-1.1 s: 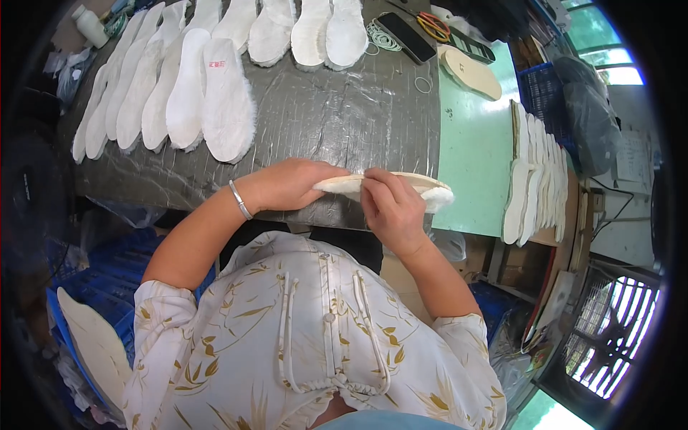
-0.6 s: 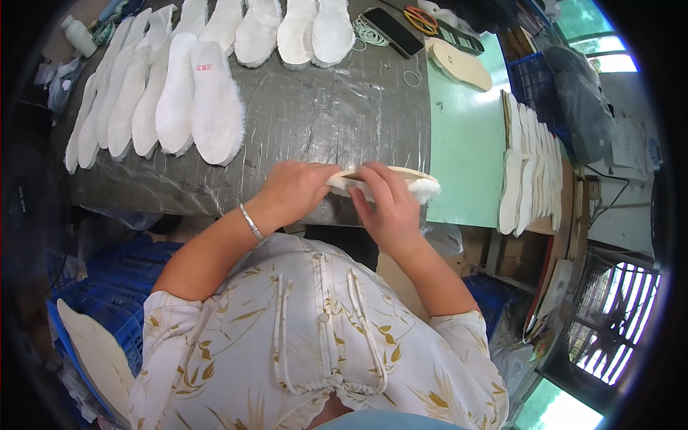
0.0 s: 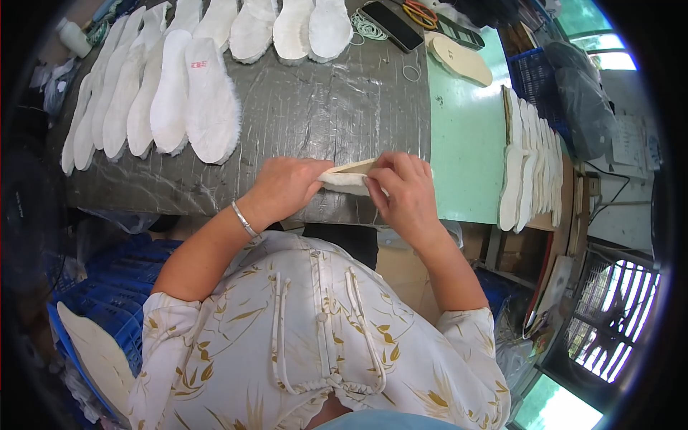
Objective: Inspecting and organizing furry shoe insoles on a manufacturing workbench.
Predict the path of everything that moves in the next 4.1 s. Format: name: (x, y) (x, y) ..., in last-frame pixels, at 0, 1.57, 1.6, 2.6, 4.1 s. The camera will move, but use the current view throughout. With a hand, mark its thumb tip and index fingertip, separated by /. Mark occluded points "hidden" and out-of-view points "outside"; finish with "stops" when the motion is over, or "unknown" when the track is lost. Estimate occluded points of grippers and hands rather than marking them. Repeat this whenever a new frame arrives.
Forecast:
left hand: (319, 183)/(331, 169) (348, 179)/(352, 172) (348, 179)/(352, 172) (376, 185)/(381, 176) (370, 186)/(379, 178)
right hand: (373, 183)/(378, 178) (399, 183)/(405, 180) (399, 184)/(406, 180) (396, 188)/(405, 187) (404, 197)/(412, 193)

